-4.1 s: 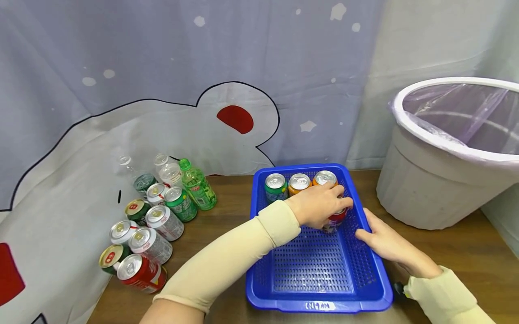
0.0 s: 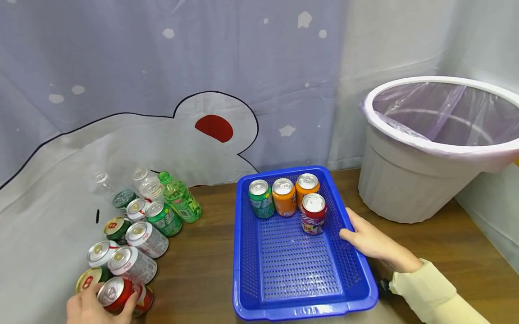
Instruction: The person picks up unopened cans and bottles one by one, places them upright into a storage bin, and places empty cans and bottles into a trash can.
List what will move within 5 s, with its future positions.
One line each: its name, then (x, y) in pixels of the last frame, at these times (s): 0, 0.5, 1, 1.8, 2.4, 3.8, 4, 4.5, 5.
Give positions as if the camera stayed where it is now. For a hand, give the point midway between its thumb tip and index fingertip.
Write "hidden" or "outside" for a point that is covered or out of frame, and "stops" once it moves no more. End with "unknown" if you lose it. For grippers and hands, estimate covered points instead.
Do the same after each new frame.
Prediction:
red soda can: (126, 296) (128, 299) (149, 286) (193, 259) (255, 219) (291, 220) stops

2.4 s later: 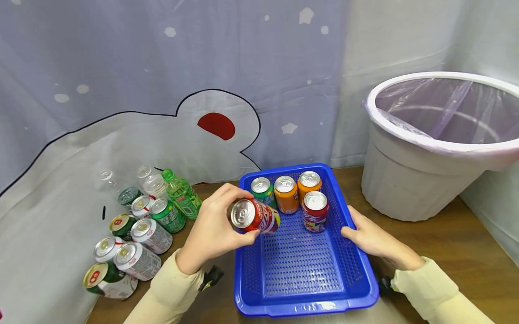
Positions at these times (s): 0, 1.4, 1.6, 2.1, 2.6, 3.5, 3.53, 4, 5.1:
red soda can: (255, 217) (293, 218) (292, 218) (293, 219) (292, 220) (289, 215) stops
left hand: (256, 215) (295, 211) (295, 211) (295, 210) (295, 210) (279, 207) (277, 206) (234, 213) (142, 245)

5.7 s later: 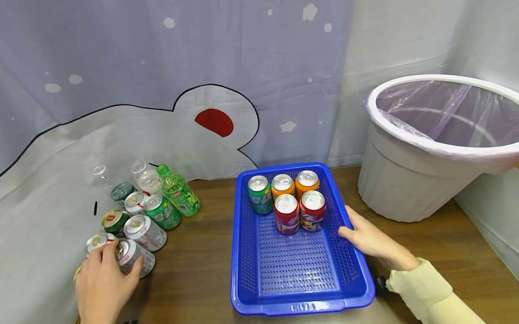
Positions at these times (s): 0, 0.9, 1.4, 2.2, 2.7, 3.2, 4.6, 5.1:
silver soda can: (135, 257) (135, 257) (139, 258) (145, 262) (159, 252) (181, 230) (255, 212) (262, 216)
left hand: (131, 250) (130, 251) (137, 253) (147, 257) (159, 248) (181, 229) (253, 211) (261, 214)

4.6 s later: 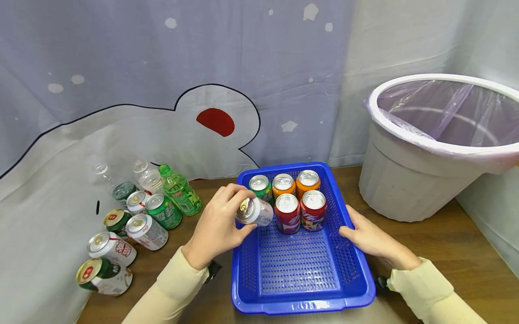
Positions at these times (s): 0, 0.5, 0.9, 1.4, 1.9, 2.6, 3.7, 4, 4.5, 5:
silver soda can: (255, 212) (262, 215) stops
left hand: (254, 210) (262, 213) (267, 214) (267, 210) (269, 208) (267, 208) (202, 203) (174, 205) (152, 211) (148, 219)

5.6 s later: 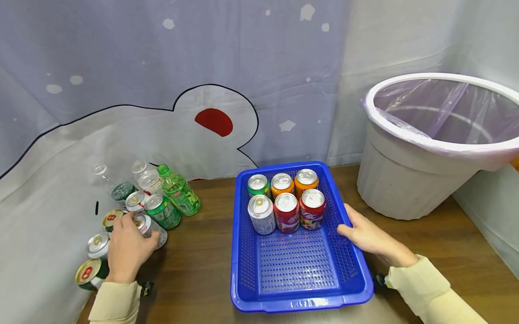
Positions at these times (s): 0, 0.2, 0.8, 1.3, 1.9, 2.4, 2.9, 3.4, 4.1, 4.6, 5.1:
silver soda can: (150, 230) (150, 231) (150, 234) (151, 237) (158, 234) (177, 227) (220, 226) (263, 231) (304, 241) (321, 239) (322, 239)
left hand: (145, 224) (145, 225) (147, 229) (150, 233) (159, 231) (178, 226) (219, 227) (263, 231) (304, 241) (318, 235) (322, 231)

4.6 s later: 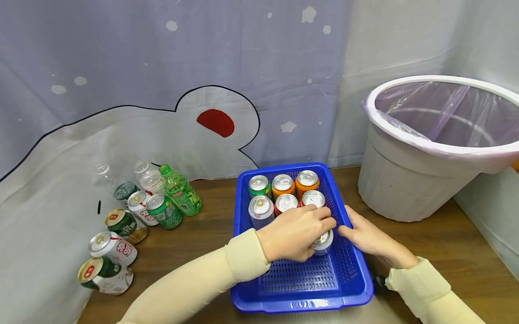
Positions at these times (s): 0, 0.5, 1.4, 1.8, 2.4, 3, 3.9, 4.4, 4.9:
left hand: (319, 237) (323, 232) (324, 228) (323, 232) (294, 224) (232, 219) (135, 229) (114, 244) (109, 261)

